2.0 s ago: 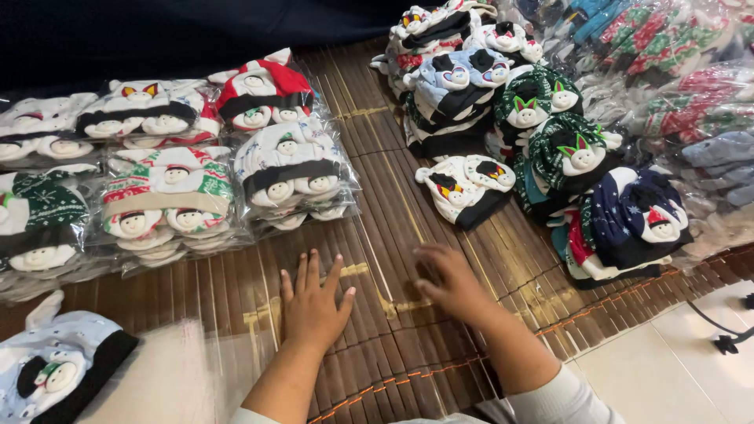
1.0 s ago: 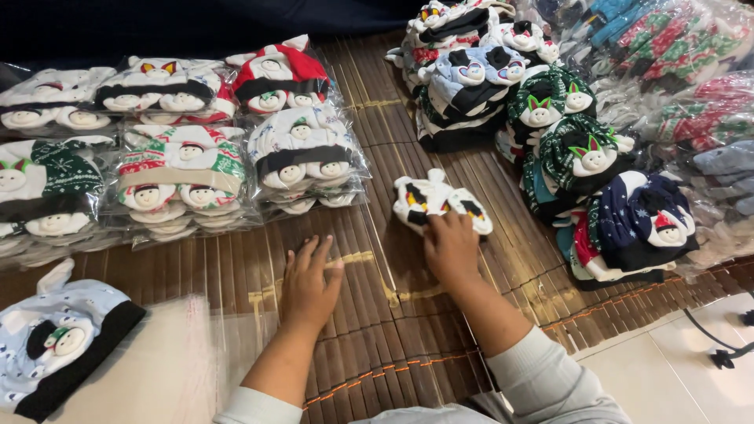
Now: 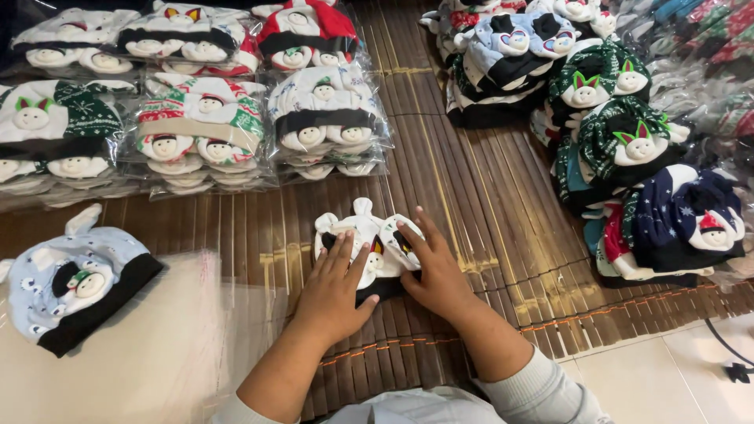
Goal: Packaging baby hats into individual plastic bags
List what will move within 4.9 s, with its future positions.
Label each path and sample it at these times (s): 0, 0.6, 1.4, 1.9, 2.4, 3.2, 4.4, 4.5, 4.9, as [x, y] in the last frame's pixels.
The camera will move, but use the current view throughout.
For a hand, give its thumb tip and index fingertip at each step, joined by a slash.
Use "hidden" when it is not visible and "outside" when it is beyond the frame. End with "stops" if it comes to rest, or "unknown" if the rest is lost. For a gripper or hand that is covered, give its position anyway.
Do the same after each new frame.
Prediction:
white baby hat with ears and black brim: [368, 253] [369, 255] [369, 261] [369, 261] [369, 261] [368, 251] [368, 236] stops
white baby mitten with bunny face: [333, 241] [335, 243] [258, 229] [299, 238] [295, 237] stops
white baby mitten with bunny face: [403, 240] [402, 239] [409, 237] [451, 206] [436, 220] [436, 216] hidden hidden hidden
left hand: [375, 297]/[365, 244] [361, 288]/[358, 249] [268, 244]/[259, 214] [302, 272]/[302, 237] [318, 269]/[316, 245] [374, 290]/[372, 267] [373, 257]/[373, 242] [372, 259]/[376, 250] [378, 272]/[382, 257]
right hand: [408, 274]/[400, 224] [403, 269]/[392, 240] [410, 260]/[405, 229] [449, 230]/[440, 206] [420, 253]/[425, 216] [430, 249]/[419, 221] [389, 304]/[379, 279] [396, 299]/[389, 274] [408, 291]/[402, 270]

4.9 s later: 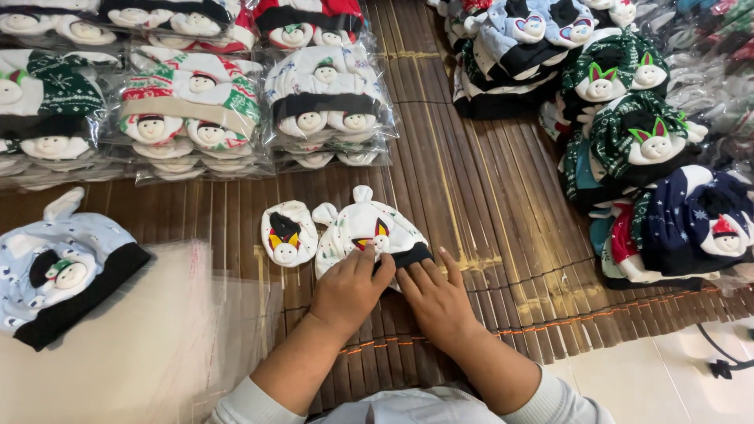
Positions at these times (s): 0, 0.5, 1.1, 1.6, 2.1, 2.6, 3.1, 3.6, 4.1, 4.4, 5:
white baby mitten with bunny face: [289, 233] [289, 233] [281, 230] [282, 223] [392, 225] [392, 235] [420, 218] [355, 269] [349, 282] [350, 285] [351, 291]
left hand: [378, 266]/[383, 251] [370, 283]/[385, 249] [358, 275]/[375, 258] [358, 281]/[371, 261] [364, 280]/[375, 253] [350, 273]/[350, 269] [349, 251]/[345, 247] [338, 246]/[334, 242] [325, 266]/[329, 272] [336, 267]/[343, 264] [323, 285]/[334, 264]
right hand: [408, 287]/[402, 266] [416, 293]/[401, 265] [308, 276]/[288, 235] [300, 251]/[280, 219] [415, 250]/[390, 218] [401, 264]/[384, 237] [425, 245]/[430, 212] [358, 301]/[348, 267] [356, 301]/[345, 276] [343, 307]/[344, 288] [382, 308]/[356, 287]

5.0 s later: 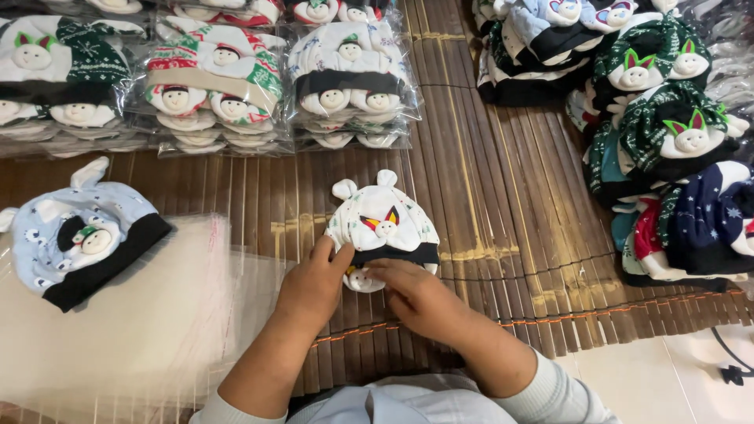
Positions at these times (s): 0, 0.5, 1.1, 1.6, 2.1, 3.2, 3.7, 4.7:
white baby hat with ears and black brim: [383, 224] [380, 224] [383, 228] [370, 225] [370, 225] [399, 207] [406, 211] [406, 211]
white baby mitten with bunny face: [363, 277] [370, 281] [370, 281] [370, 281] [370, 281] [380, 251] [369, 264] [369, 264]
left hand: [335, 270]/[347, 249] [347, 262]/[354, 259] [345, 272]/[355, 268] [367, 234]/[367, 199] [364, 238]/[363, 197] [196, 354]/[165, 317] [179, 338]/[158, 305] [143, 315]/[124, 281]
right hand: [394, 296]/[369, 273] [422, 258]/[417, 247] [447, 266]/[440, 258] [372, 229]/[370, 195] [371, 237]/[369, 200] [423, 205]/[434, 175] [291, 295]/[287, 263] [250, 289]/[252, 292]

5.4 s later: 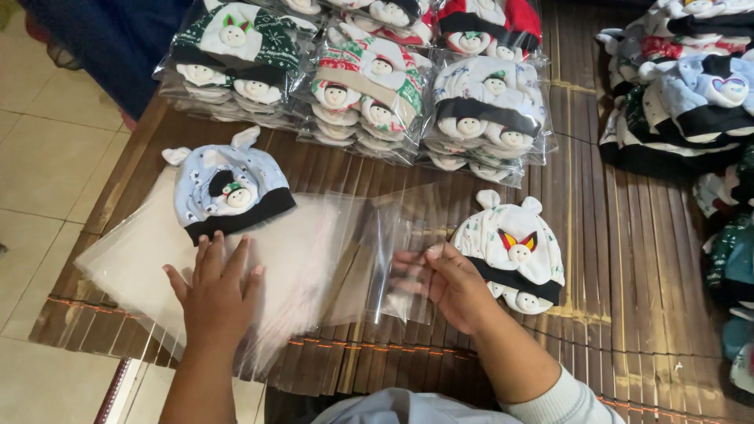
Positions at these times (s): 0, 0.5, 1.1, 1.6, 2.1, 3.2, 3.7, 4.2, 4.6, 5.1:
clear plastic bag: [383, 253] [383, 253] [373, 252] [386, 253] [405, 254] [411, 263] [433, 314] [462, 297] [461, 264] [475, 268]
clear plastic bag: [336, 259] [341, 264] [349, 260] [359, 263] [372, 260] [360, 279] [366, 322] [364, 303] [301, 285] [265, 276]
left hand: [257, 269]/[247, 240] [291, 300]/[282, 265] [362, 364]/[369, 358] [354, 313]/[347, 293] [328, 288]/[333, 274] [271, 266]/[339, 267] [327, 306]/[347, 290] [323, 301]/[323, 283] [264, 282]/[267, 262] [189, 264]/[196, 239]
right hand: [435, 252]/[431, 260] [442, 255]/[438, 259] [411, 257]/[406, 259] [431, 253]/[426, 252] [468, 252]/[464, 251] [477, 291]/[480, 296] [497, 326]/[506, 326] [510, 304]/[517, 302] [548, 273]/[549, 286] [569, 248]/[588, 252]

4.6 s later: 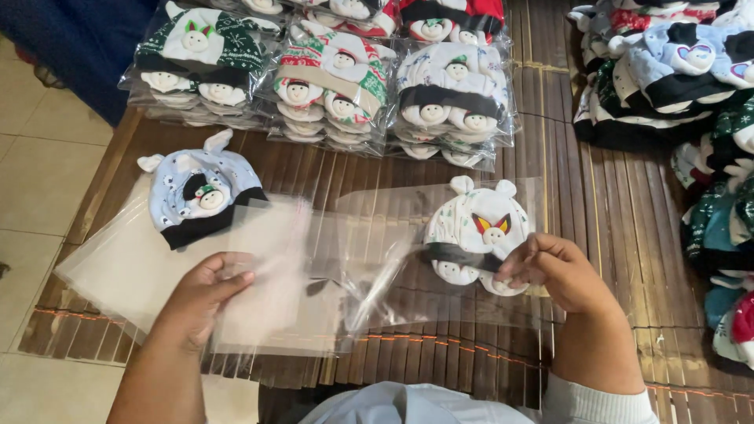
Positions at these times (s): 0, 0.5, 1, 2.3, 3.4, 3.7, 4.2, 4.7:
clear plastic bag: [442, 250] [456, 253] [438, 246] [438, 246] [446, 253] [448, 250] [443, 233] [411, 239]
clear plastic bag: [286, 280] [250, 274] [254, 279] [244, 291] hidden hidden hidden hidden
light blue baby hat with black brim: [205, 194] [205, 194] [205, 194] [212, 215] [222, 220] stops
left hand: [248, 280]/[250, 260] [173, 266]/[179, 242] [188, 261]/[186, 246] [169, 258]/[167, 250] [409, 274]/[395, 228] [412, 280]/[405, 230] [385, 261]/[395, 220] [368, 228]/[385, 212]
right hand: [529, 253]/[530, 265] [547, 226]/[567, 229] [306, 220]/[287, 194] [239, 205]/[234, 190] [539, 263]/[554, 235] [548, 269]/[562, 248] [512, 283]/[529, 254] [515, 259]/[541, 253]

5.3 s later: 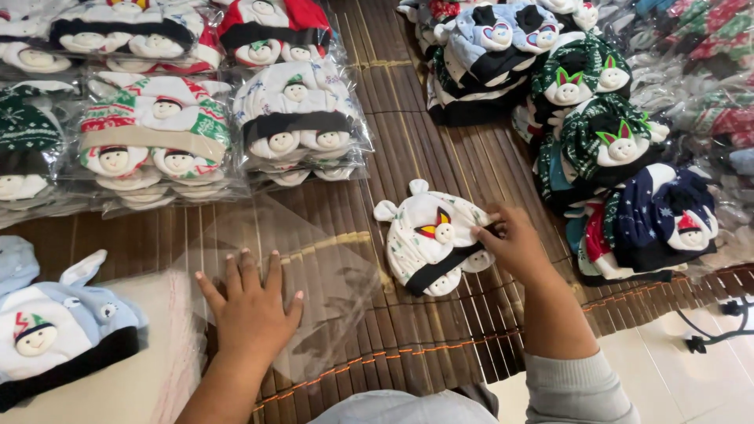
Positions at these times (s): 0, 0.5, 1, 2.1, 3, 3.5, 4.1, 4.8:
white baby hat with ears and black brim: [435, 236] [430, 236] [425, 231] [412, 231] [416, 230] stops
clear plastic bag: [280, 283] [266, 268] [266, 268] [281, 277] [270, 280] [267, 277] [267, 276] [274, 278]
left hand: [298, 297]/[271, 255] [382, 280]/[406, 250] [403, 270]/[422, 249] [347, 343]/[329, 305] [317, 347]/[318, 329] [310, 330]/[311, 305] [312, 338]/[325, 315] [317, 325]/[305, 290]
right hand: [479, 234]/[488, 212] [443, 244]/[474, 213] [437, 244]/[468, 220] [417, 276]/[421, 245] [422, 276]/[426, 244] [423, 275]/[426, 243] [429, 271]/[433, 236] [432, 269]/[436, 232]

